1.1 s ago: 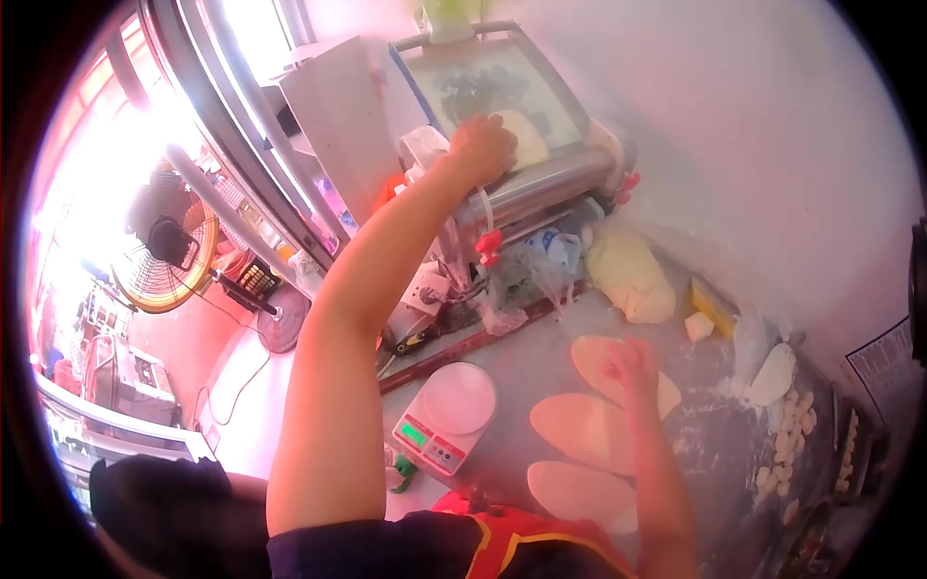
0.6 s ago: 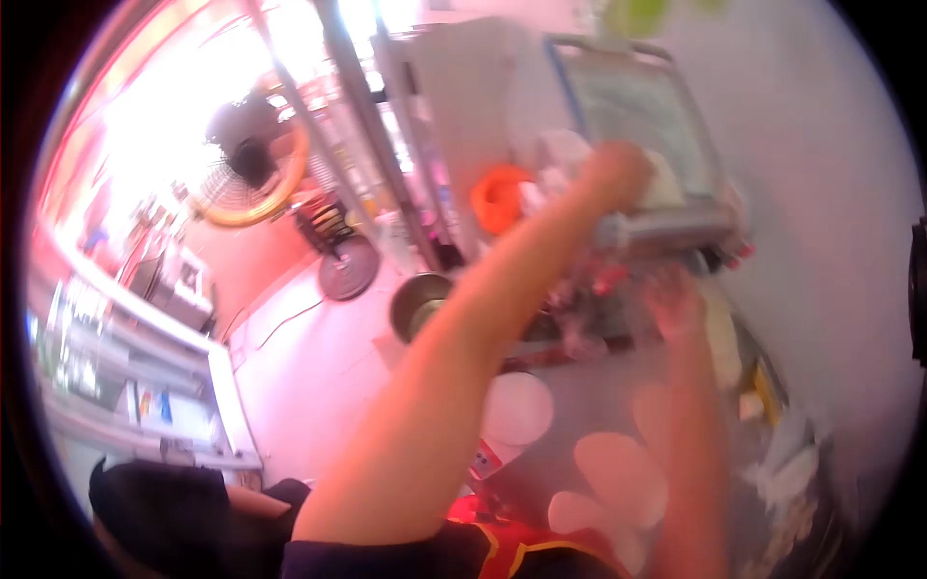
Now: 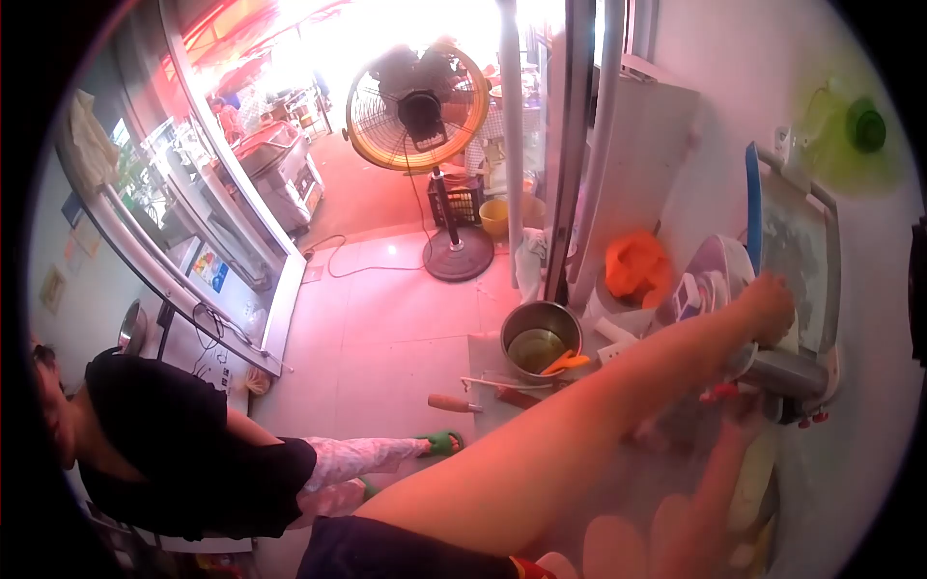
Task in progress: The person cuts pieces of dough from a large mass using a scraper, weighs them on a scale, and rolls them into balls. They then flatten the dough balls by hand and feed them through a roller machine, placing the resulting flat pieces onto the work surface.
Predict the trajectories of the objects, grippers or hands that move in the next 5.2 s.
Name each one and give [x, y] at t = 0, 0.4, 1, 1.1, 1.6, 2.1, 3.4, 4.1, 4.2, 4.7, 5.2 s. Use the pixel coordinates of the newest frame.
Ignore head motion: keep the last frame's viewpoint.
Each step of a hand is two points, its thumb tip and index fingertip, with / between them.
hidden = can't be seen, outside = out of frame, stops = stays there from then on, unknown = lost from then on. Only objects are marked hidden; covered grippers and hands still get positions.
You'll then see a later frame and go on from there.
pale flattened dough piece: [786, 340] [770, 364] [748, 396] [745, 402] [738, 412] [740, 429] [702, 530] outside stops
left hand: [777, 334]/[778, 329] [781, 335]/[777, 324] [780, 337]/[776, 329] [780, 337]/[777, 330] [780, 341]/[776, 332] [784, 330]/[785, 316] [731, 444]/[741, 458] outside outside outside [617, 408]/[628, 386]
right hand: [764, 392]/[757, 377] [766, 390]/[749, 375] [737, 403]/[732, 393] [734, 409]/[732, 400] [727, 440]/[727, 432] [723, 473]/[727, 461] [688, 566]/[693, 554] outside outside outside outside

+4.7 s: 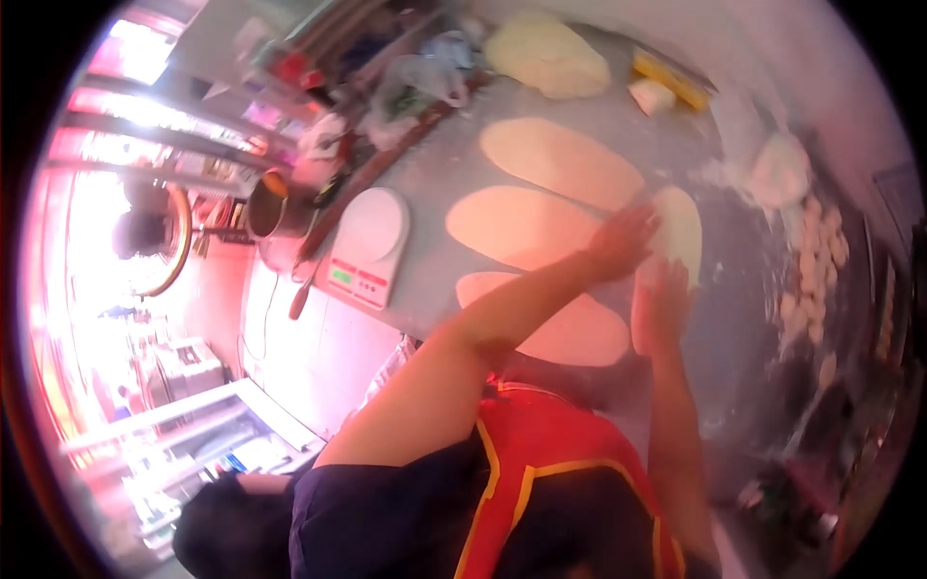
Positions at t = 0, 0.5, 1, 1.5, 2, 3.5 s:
metal oil pot with orange brush: [278, 207] [278, 207] [278, 207] [278, 207] [278, 207] [410, 213]
left hand: [646, 256]/[652, 219] [336, 162]/[318, 146] [323, 143]/[321, 132] [380, 290]/[379, 264] [386, 339]/[367, 317] [346, 252]/[346, 241]
right hand: [646, 288]/[665, 258] [638, 266]/[666, 248] [482, 176]/[481, 143] [210, 328]/[177, 323] [363, 359]/[343, 342] [373, 293]/[355, 272]

